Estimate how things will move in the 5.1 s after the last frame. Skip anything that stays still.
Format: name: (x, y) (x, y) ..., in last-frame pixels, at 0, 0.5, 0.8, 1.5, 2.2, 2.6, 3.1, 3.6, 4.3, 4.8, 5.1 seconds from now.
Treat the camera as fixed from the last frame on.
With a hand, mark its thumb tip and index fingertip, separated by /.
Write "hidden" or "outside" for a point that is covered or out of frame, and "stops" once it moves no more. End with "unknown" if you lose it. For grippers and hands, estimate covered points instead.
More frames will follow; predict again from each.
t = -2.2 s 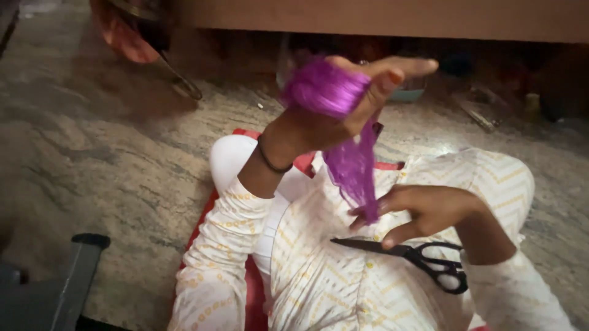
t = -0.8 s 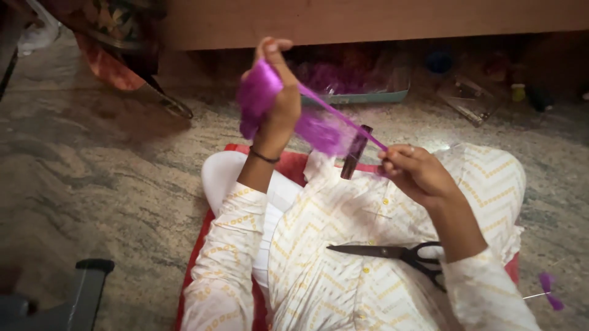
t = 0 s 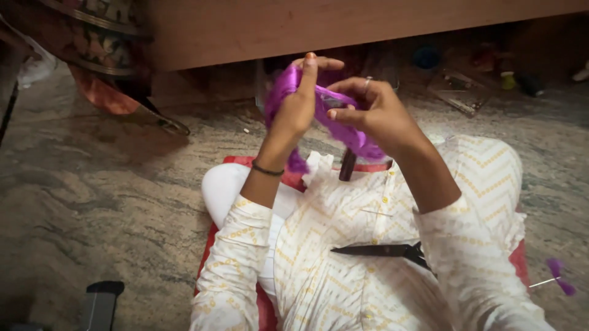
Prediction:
thick purple silk thread bundle: (287, 90) (305, 93) (310, 91) (284, 88) (280, 92) (295, 95) (290, 92) (276, 80) (256, 58) (268, 57) (280, 59)
left hand: (306, 56)/(328, 65) (312, 51)/(345, 61) (310, 49)/(344, 59) (307, 58)/(343, 68) (326, 65)/(349, 74) (345, 65)/(364, 74) (335, 61)/(347, 74) (313, 51)/(339, 64) (284, 18)/(315, 30) (301, 24)/(332, 33) (310, 33)/(348, 36)
right hand: (330, 115)/(326, 95) (330, 106)/(331, 101) (337, 90)/(333, 84) (348, 144)/(344, 157) (376, 217)/(351, 210) (363, 213)/(346, 200) (369, 220)/(344, 204) (373, 196)/(360, 189) (353, 122)/(350, 113) (322, 87)/(321, 84) (324, 92)/(322, 80)

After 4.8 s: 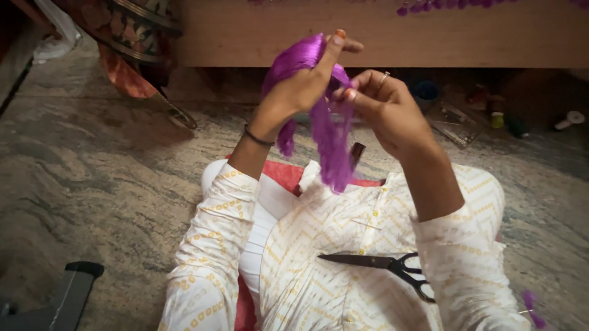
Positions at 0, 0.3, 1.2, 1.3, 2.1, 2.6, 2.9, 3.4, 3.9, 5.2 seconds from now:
thick purple silk thread bundle: (302, 63) (313, 65) (331, 82) (330, 82) (298, 82) (307, 116) (316, 120) (297, 104) (311, 105) (315, 115)
left hand: (338, 38)/(360, 52) (347, 45)/(376, 56) (345, 37)/(369, 56) (337, 36)/(367, 53) (328, 52)/(366, 65) (368, 90)/(390, 87) (378, 108)/(377, 98) (352, 91)/(362, 81) (359, 93)/(361, 78) (356, 102)/(361, 90)
right hand: (347, 96)/(346, 93) (347, 101)/(346, 91) (366, 91)/(357, 89) (360, 103)/(356, 101) (350, 187)/(336, 179) (359, 156)/(359, 143) (334, 241)/(315, 223) (356, 242)/(332, 220) (352, 126)/(346, 107) (354, 136)/(345, 135)

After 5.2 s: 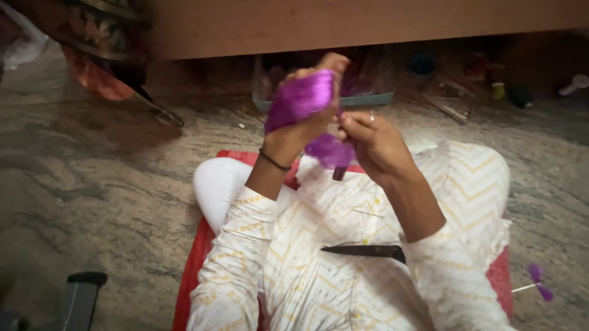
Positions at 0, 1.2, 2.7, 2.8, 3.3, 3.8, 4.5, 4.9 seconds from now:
thick purple silk thread bundle: (302, 101) (279, 133) (296, 124) (297, 127) (308, 165) (289, 149) (296, 150) (337, 173)
left hand: (345, 83)/(349, 69) (286, 77)/(296, 78) (309, 88)/(327, 98) (311, 90)/(328, 99) (322, 134)/(343, 138) (305, 124)/(323, 130) (310, 118)/(330, 122) (342, 140)/(367, 167)
right hand: (346, 119)/(336, 119) (392, 164)/(394, 159) (341, 143)/(333, 149) (340, 144)/(332, 149) (342, 158)/(338, 166) (335, 168)/(333, 176) (348, 164)/(341, 171) (357, 135)/(356, 138)

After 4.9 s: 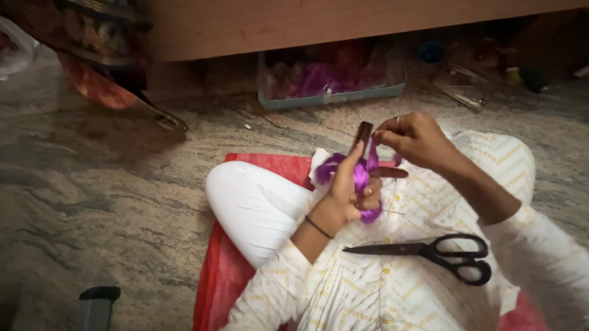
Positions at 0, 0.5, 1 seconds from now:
thin purple thread strand: hidden (401, 129) (430, 117)
left hand: (363, 143)/(392, 170) (342, 143)/(394, 173) (351, 152)/(387, 174)
right hand: (379, 136)/(377, 139) (422, 106)/(415, 105) (467, 84)/(476, 80)

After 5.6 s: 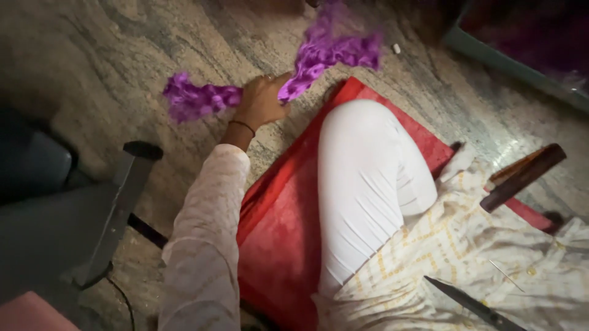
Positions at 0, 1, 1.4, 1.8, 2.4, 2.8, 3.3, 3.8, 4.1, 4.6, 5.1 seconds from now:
thick purple silk thread bundle: (271, 92) (261, 100) stops
thin purple thread strand: hidden (465, 218) (386, 203) (370, 190) (418, 219) (425, 221) (429, 216) (425, 216) (432, 214) (413, 210) (437, 223)
sewing needle: (504, 275) (504, 275) hidden hidden hidden hidden hidden hidden hidden (557, 272) outside
left hand: (284, 103)/(290, 70) (462, 188)/(462, 183) (345, 159)/(345, 152) (317, 144)/(321, 135) outside/(584, 301) (588, 330)/(584, 317) outside (576, 306)/(584, 302) (557, 278)/(558, 273) (547, 263)/(549, 259) (573, 285)/(573, 283)

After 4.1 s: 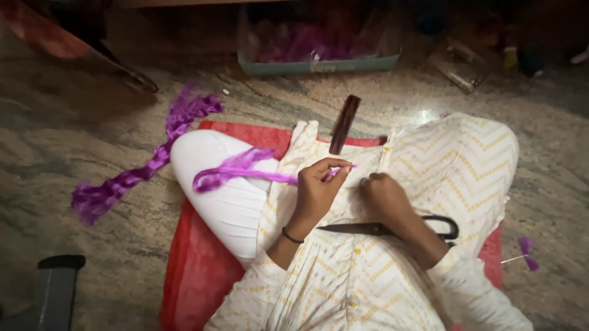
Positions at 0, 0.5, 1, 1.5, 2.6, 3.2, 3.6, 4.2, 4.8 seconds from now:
thin purple thread strand: (248, 172) (243, 176) (248, 176) (251, 174) (254, 177) (255, 175) (258, 177) (257, 179) (262, 174)
sewing needle: hidden (363, 166) (368, 164) (373, 174) (360, 167) (359, 181) hidden hidden hidden
left hand: (347, 170)/(349, 166) (343, 164)/(347, 161) (352, 168)/(354, 167) (353, 172)/(355, 171) (344, 160)/(349, 161) (347, 158)/(346, 164) (368, 167)/(360, 145) (364, 161)/(359, 149) (344, 157)/(341, 143)
right hand: (368, 202)/(367, 192) (375, 177)/(379, 176) (380, 169)/(382, 172) (374, 175)/(383, 179) (366, 171)/(370, 174) (364, 160)/(360, 157) (369, 152)/(366, 154) (373, 157)/(368, 156) (363, 168)/(360, 161)

